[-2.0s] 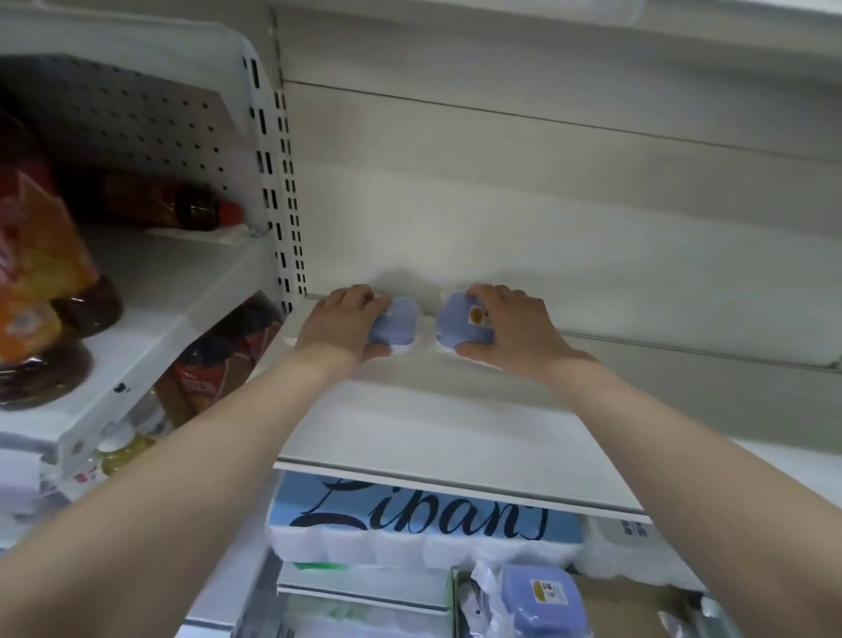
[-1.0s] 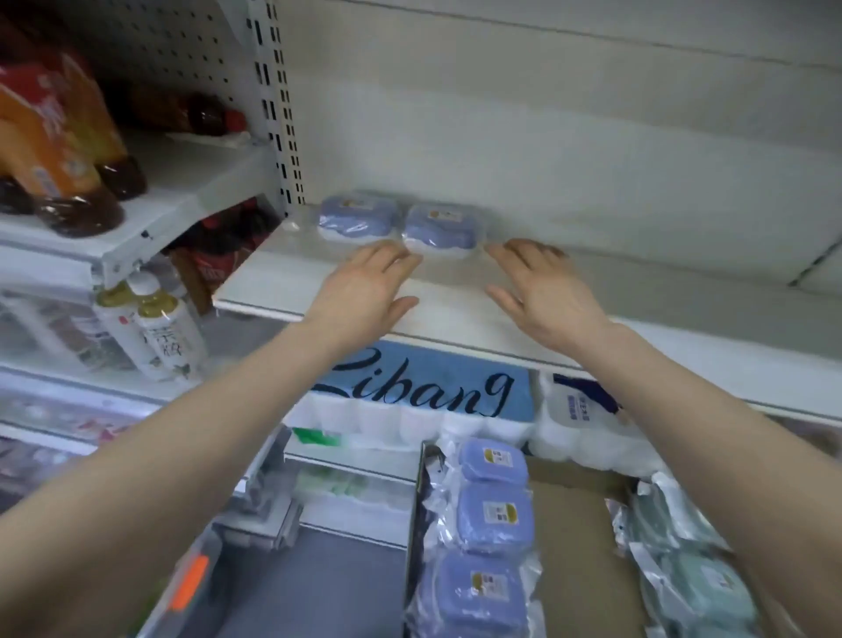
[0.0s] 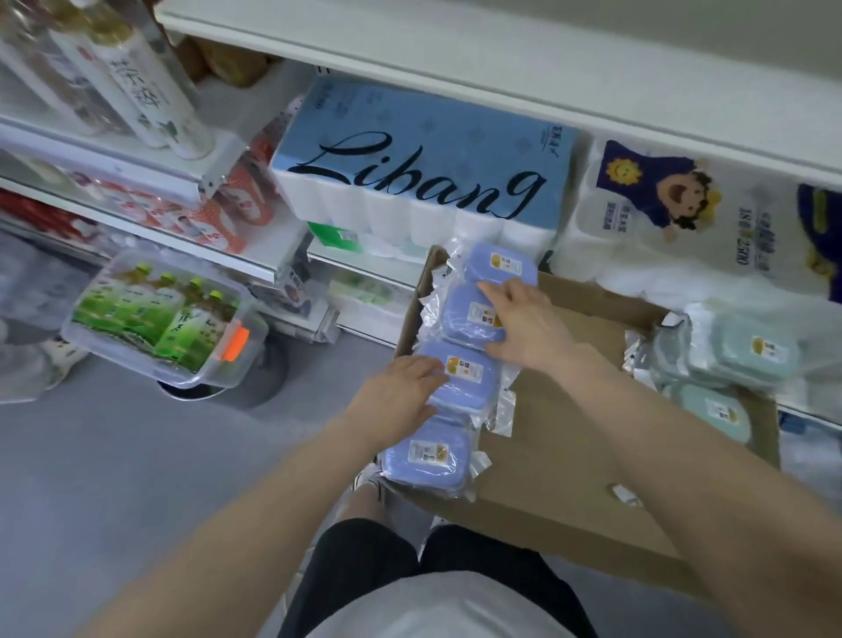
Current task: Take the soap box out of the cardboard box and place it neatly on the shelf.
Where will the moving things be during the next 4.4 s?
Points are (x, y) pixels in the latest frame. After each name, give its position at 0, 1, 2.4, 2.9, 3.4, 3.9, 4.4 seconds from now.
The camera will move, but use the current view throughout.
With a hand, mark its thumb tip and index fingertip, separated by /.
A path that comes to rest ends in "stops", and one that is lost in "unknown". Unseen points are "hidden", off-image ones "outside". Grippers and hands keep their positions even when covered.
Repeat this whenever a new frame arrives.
purple soap box: (458, 376) (450, 381) (425, 337) (357, 87) outside outside outside
purple soap box: (500, 267) (498, 270) (520, 291) (556, 102) outside outside outside
left hand: (427, 421)/(439, 384) (403, 395)/(466, 361) (449, 362)/(397, 306) (376, 145)/(299, 34) outside outside outside
right hand: (484, 344)/(483, 281) (514, 302)/(465, 279) (537, 331)/(532, 260) (535, 160)/(585, 59) outside outside outside

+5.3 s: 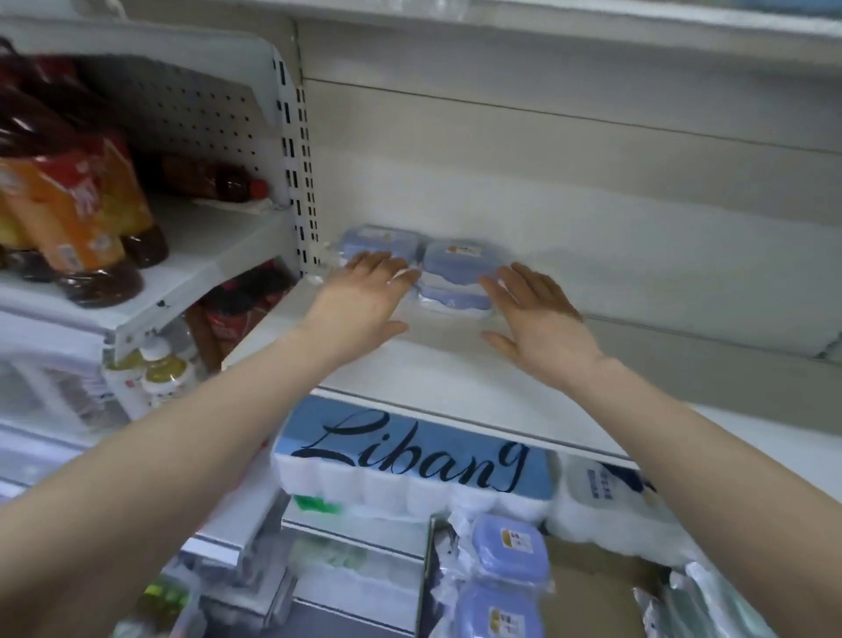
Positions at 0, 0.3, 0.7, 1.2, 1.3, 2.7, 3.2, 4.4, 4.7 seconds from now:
purple soap box: outside outside outside outside outside outside outside (387, 234) (391, 224)
purple soap box: (499, 616) (499, 616) (499, 616) (486, 621) (485, 617) outside outside (501, 246) (472, 225)
left hand: (396, 333)/(404, 277) (448, 485)/(451, 420) outside outside outside outside outside/(463, 635) (391, 252)/(384, 210) (392, 238)/(399, 210)
right hand: (490, 336)/(492, 281) (563, 459)/(568, 393) outside/(572, 636) outside/(508, 595) outside/(499, 587) outside outside (484, 265)/(509, 218) (457, 240)/(474, 194)

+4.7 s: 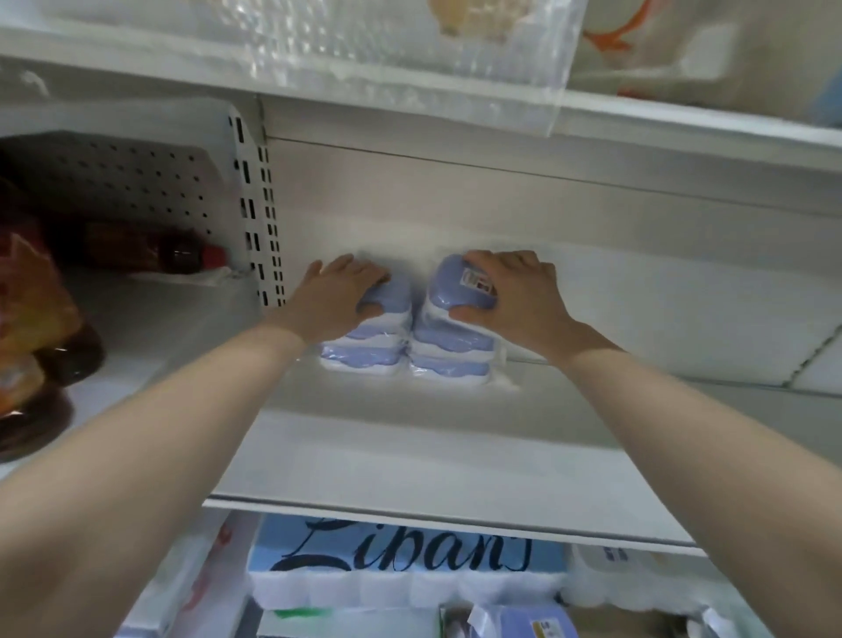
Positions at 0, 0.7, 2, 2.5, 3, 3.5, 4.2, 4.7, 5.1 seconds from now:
purple soap box: (464, 288) (449, 297) hidden hidden hidden hidden hidden (455, 309) (455, 309)
purple soap box: hidden hidden outside outside outside outside outside (518, 595) (395, 313)
purple soap box: outside outside outside outside outside outside outside (710, 568) (570, 364)
left hand: (378, 308)/(383, 274) (387, 318)/(377, 282) outside outside outside outside outside (488, 589)/(434, 484) (389, 338)/(363, 273)
right hand: (455, 310)/(468, 258) (442, 323)/(450, 290) outside outside outside outside outside (683, 578)/(683, 471) (564, 395)/(564, 314)

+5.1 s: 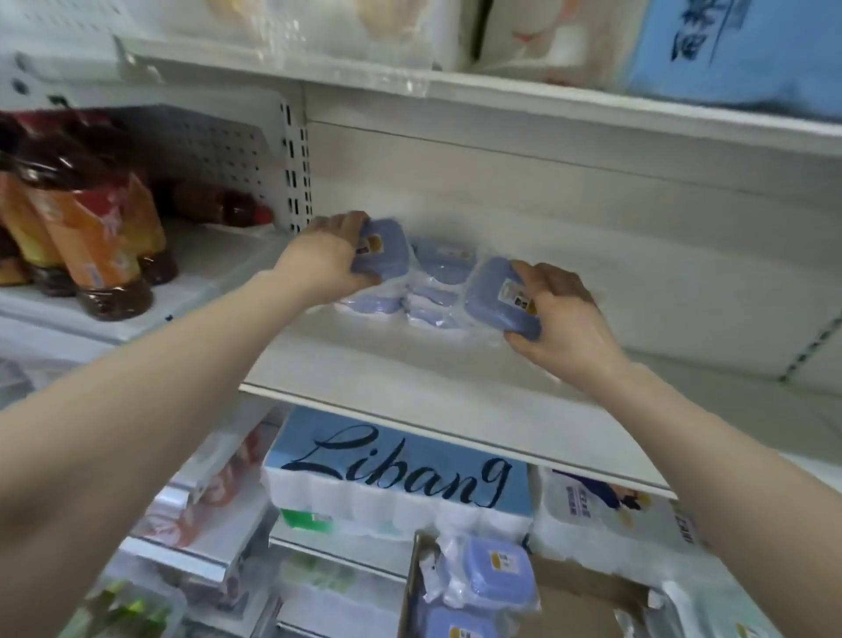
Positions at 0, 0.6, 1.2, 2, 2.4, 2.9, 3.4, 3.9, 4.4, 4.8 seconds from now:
purple soap box: (376, 250) (382, 223) (382, 226) (373, 226) stops
purple soap box: (505, 297) (454, 234) (448, 236) (460, 242) stops
left hand: (376, 274)/(361, 223) (377, 235)/(381, 221) (385, 257)/(385, 217) (451, 420)/(450, 381) outside outside outside outside outside outside
right hand: (513, 333)/(519, 266) (462, 246)/(453, 224) (439, 265)/(451, 227) (563, 425)/(569, 372) outside outside outside outside outside outside

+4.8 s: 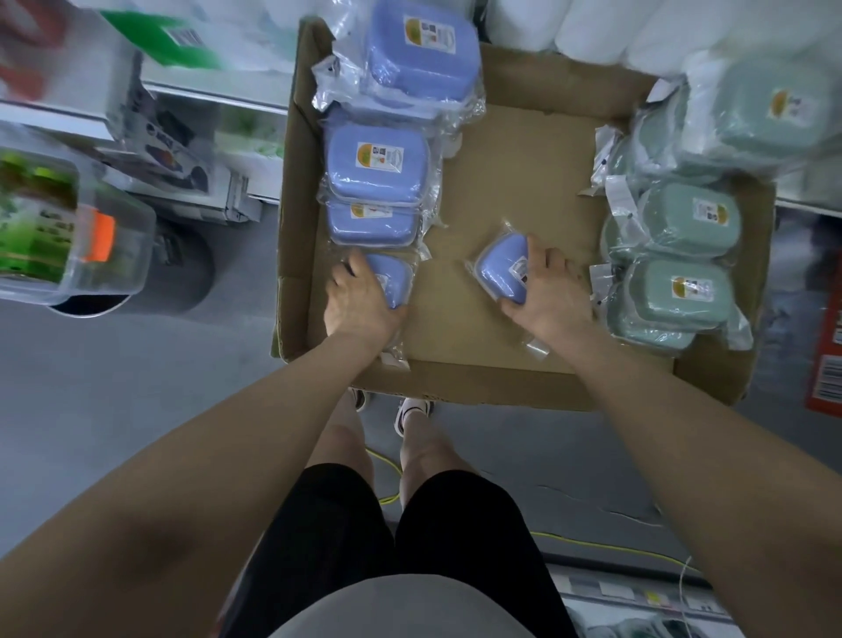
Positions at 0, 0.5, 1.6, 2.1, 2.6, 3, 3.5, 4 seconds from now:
purple soap box: (382, 280) (330, 192) hidden hidden hidden hidden hidden hidden
purple soap box: (509, 267) (531, 130) hidden hidden hidden hidden hidden hidden
purple soap box: (422, 47) (422, 47) (422, 47) (422, 47) (422, 47) (422, 47) (414, 53) (520, 162)
left hand: (406, 307)/(356, 257) (367, 234)/(288, 134) unknown
right hand: (501, 299)/(535, 235) (537, 202)/(576, 55) unknown

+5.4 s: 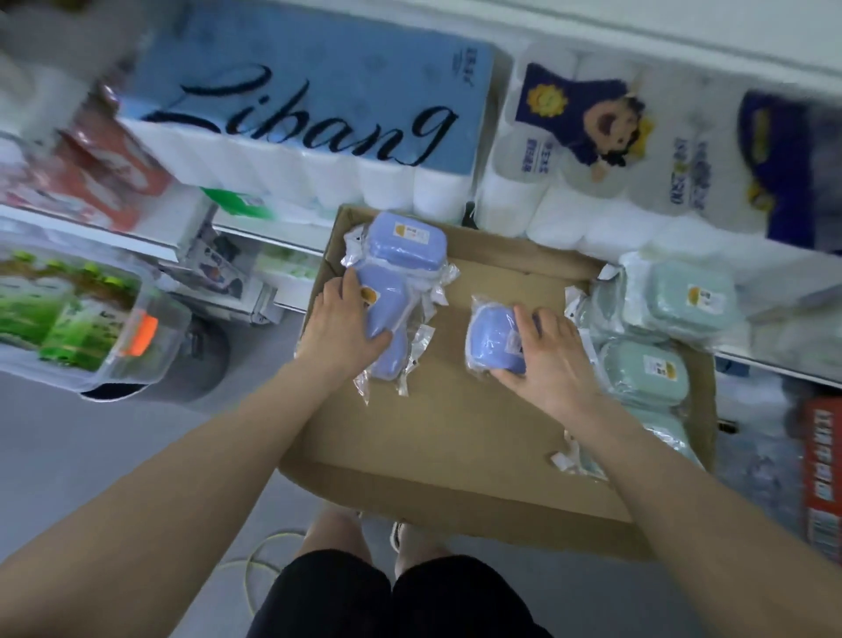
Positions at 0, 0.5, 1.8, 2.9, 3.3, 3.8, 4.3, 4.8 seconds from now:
purple soap box: (376, 297) (277, 136) outside outside outside hidden hidden hidden
purple soap box: (499, 338) (451, 129) outside outside outside hidden hidden hidden
purple soap box: (407, 242) (407, 242) (407, 242) (407, 242) (407, 242) (406, 242) (439, 270) (523, 361)
purple soap box: hidden hidden hidden hidden hidden (393, 273) (415, 289) (435, 279)
left hand: (388, 329)/(350, 269) (290, 205)/(202, 77) outside outside (321, 272)/(339, 228) (345, 393)/(358, 348) (347, 392)/(356, 351) (394, 382)/(399, 336)
right hand: (497, 372)/(520, 314) (439, 190)/(483, 47) outside outside (470, 246)/(473, 199) (427, 270)/(430, 228) (429, 296)/(460, 246) (501, 366)/(552, 346)

